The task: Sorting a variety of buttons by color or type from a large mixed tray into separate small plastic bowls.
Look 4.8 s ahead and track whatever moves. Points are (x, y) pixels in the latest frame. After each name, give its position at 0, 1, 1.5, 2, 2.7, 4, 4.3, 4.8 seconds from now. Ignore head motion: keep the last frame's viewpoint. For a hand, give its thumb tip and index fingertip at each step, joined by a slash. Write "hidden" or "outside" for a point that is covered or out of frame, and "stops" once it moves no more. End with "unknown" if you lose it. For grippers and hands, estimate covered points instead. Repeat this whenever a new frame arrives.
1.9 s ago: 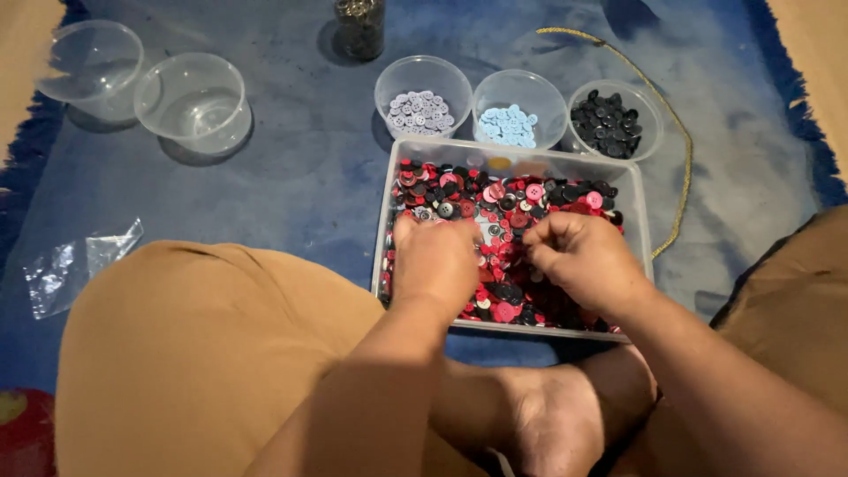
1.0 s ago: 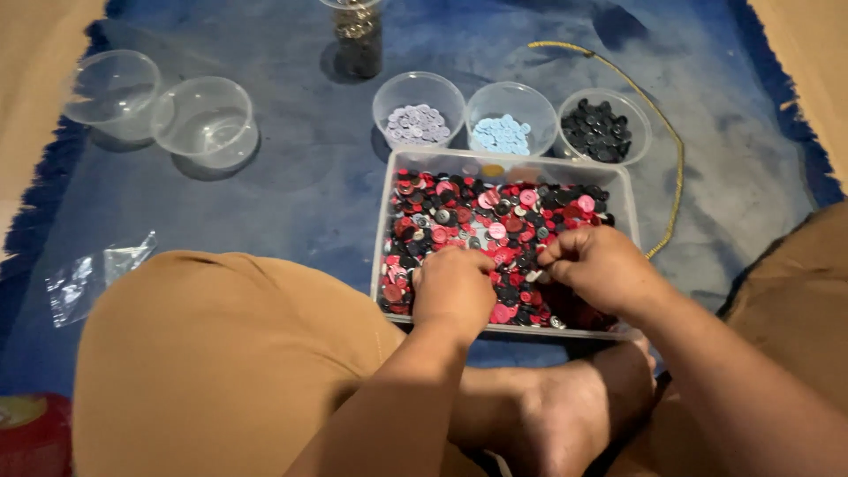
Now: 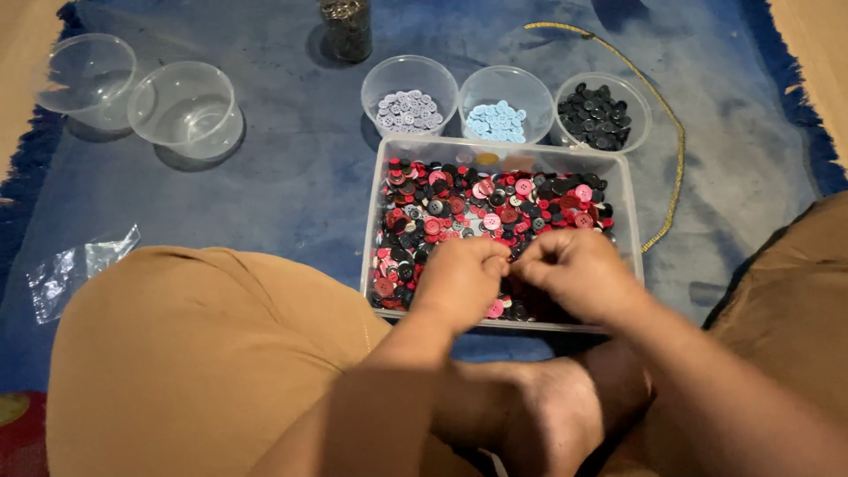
glossy dark button: (513, 265) (598, 116) (598, 116) (598, 116) hidden hidden hidden hidden
left hand: (495, 265)/(509, 265) (513, 285)/(515, 262) (506, 279)/(508, 283) (502, 271)/(500, 289) (515, 272)/(512, 264) (504, 271)/(500, 273) (503, 275)/(503, 278) (515, 270)/(503, 287)
right hand: (525, 276)/(520, 274) (528, 289)/(511, 284) (631, 139)/(626, 125) (574, 250)/(564, 241) (569, 211)/(568, 212) (524, 279)/(506, 273) (534, 273)/(523, 266) (575, 186)/(576, 195)

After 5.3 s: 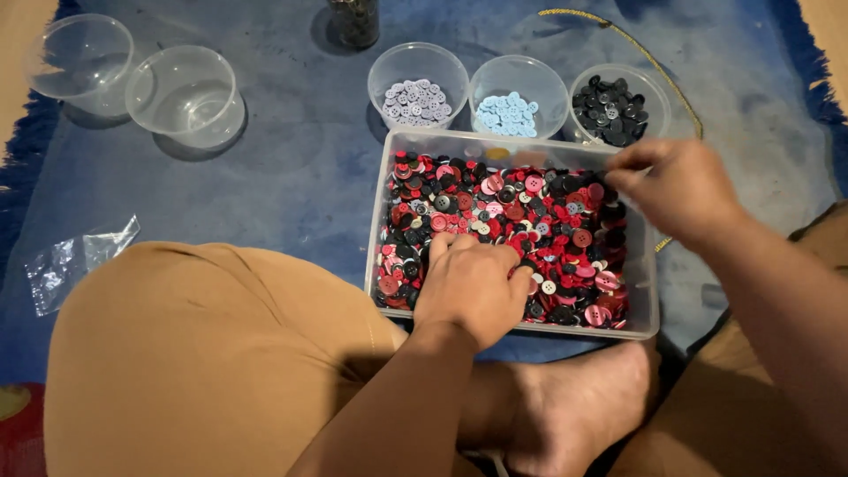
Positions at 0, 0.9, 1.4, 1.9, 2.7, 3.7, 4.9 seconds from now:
right hand: (619, 183)/(616, 173) (562, 227)/(546, 224) (557, 217)/(560, 221) (557, 212)/(547, 212) (534, 230)/(525, 216) (542, 254)/(537, 249) (562, 251)/(555, 242)

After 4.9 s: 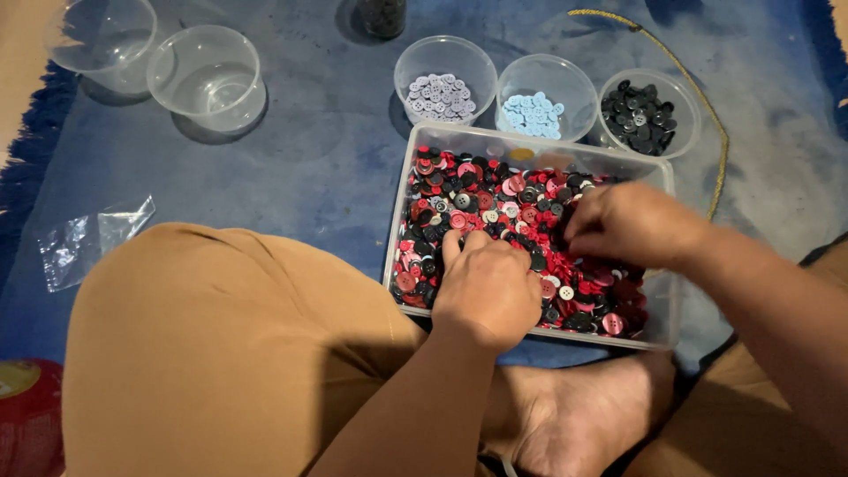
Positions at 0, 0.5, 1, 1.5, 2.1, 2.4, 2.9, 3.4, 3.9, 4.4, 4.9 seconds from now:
left hand: (533, 273)/(519, 282) (542, 288)/(523, 263) (545, 290)/(519, 277) (540, 285)/(517, 277) (535, 262)/(526, 262) (527, 257)/(520, 269) (525, 249)/(520, 266) (525, 250)/(516, 267) (519, 258)/(514, 262) (522, 272)/(511, 276) (507, 282)/(524, 275)
right hand: (580, 250)/(573, 241) (584, 238)/(581, 229) (569, 257)/(559, 251) (548, 258)/(546, 256) (541, 254)/(553, 274) (548, 250)/(545, 261) (552, 249)/(530, 246) (556, 246)/(549, 247) (541, 151)/(549, 161) (611, 218)/(594, 212) (622, 205)/(612, 203)

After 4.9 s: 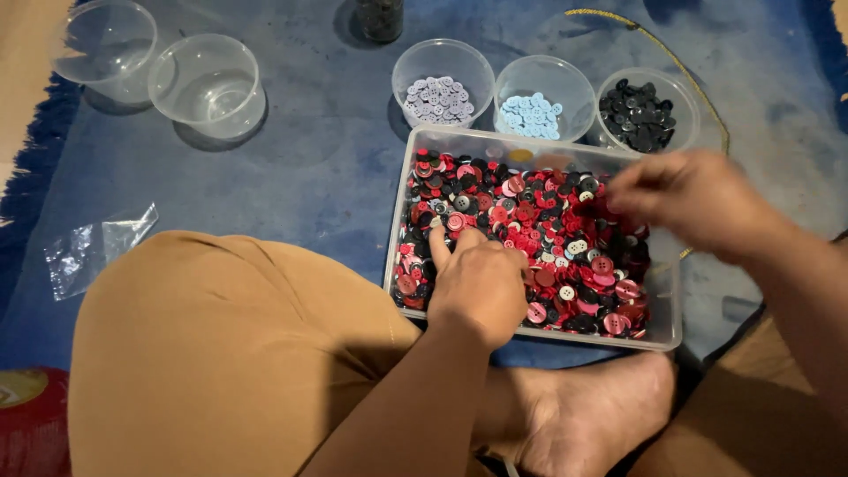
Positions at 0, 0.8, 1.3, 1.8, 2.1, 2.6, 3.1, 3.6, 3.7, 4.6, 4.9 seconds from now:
dark round button: hidden hidden hidden hidden (543, 267) (554, 270) (631, 154) hidden hidden hidden hidden
left hand: (506, 285)/(523, 277) (515, 271)/(515, 272) (512, 270)/(517, 273) (517, 267)/(516, 261) (525, 259)/(520, 273) (522, 259)/(526, 277) (520, 263)/(514, 279) (514, 262)/(509, 271) (514, 262)/(509, 271) (520, 280)/(516, 283) (521, 277)/(517, 279)
right hand: (620, 206)/(610, 204) (592, 235)/(583, 238) (565, 240)/(555, 224) (544, 252)/(538, 249) (551, 263)/(544, 259) (557, 267)/(550, 267) (637, 148)/(635, 140) (548, 249)/(541, 237) (552, 244)/(547, 240) (668, 133)/(670, 121) (602, 262)/(586, 242)

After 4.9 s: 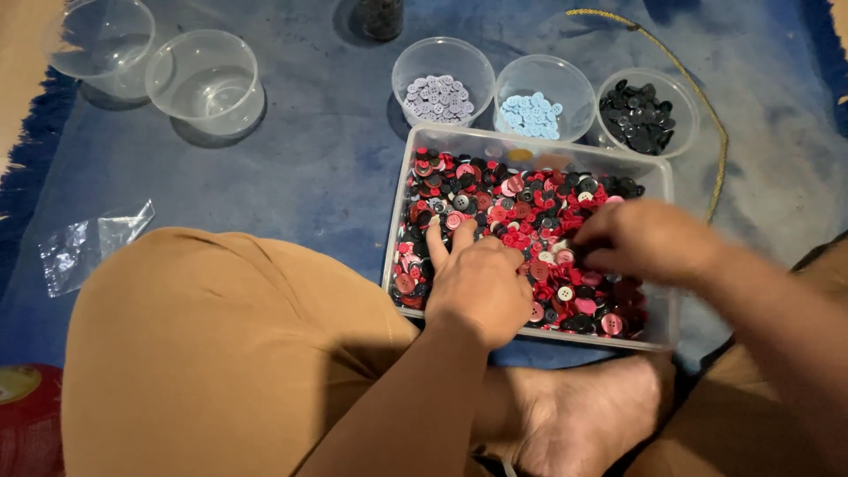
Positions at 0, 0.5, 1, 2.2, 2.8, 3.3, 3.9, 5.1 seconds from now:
left hand: (518, 276)/(514, 278) (522, 266)/(516, 276) (523, 266)/(512, 272) (516, 268)/(510, 272) (528, 272)/(520, 286) (524, 271)/(515, 298) (525, 262)/(526, 275) (496, 276)/(509, 259)
right hand: (599, 262)/(583, 242) (544, 255)/(537, 253) (599, 213)/(596, 195) (542, 262)/(543, 256) (540, 260)/(543, 263) (638, 181)/(624, 176) (582, 217)/(571, 208) (561, 306)/(496, 269)

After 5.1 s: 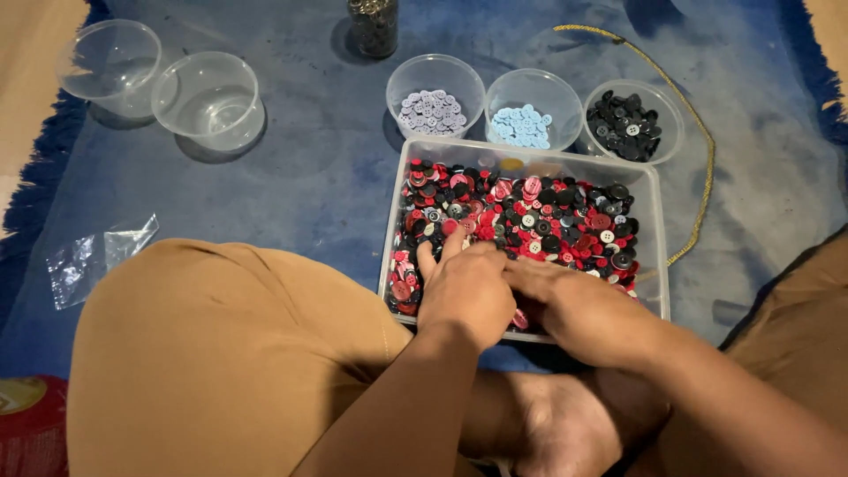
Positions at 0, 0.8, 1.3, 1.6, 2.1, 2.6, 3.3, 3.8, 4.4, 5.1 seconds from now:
left hand: (493, 282)/(506, 265) (496, 276)/(498, 281) (492, 275)/(495, 279) (493, 276)/(495, 281) (500, 276)/(496, 265) (502, 259)/(499, 266) (498, 263)/(495, 264) (509, 269)/(509, 268) (542, 253)/(538, 251) (549, 276)/(525, 266)
right hand: (557, 310)/(493, 275) (532, 227)/(526, 213) (549, 225)/(545, 220) (540, 230)/(537, 224) (528, 242)/(528, 233) (515, 257)/(505, 261) (536, 247)/(534, 236) (524, 277)/(515, 269) (565, 257)/(558, 250) (612, 206)/(602, 200)

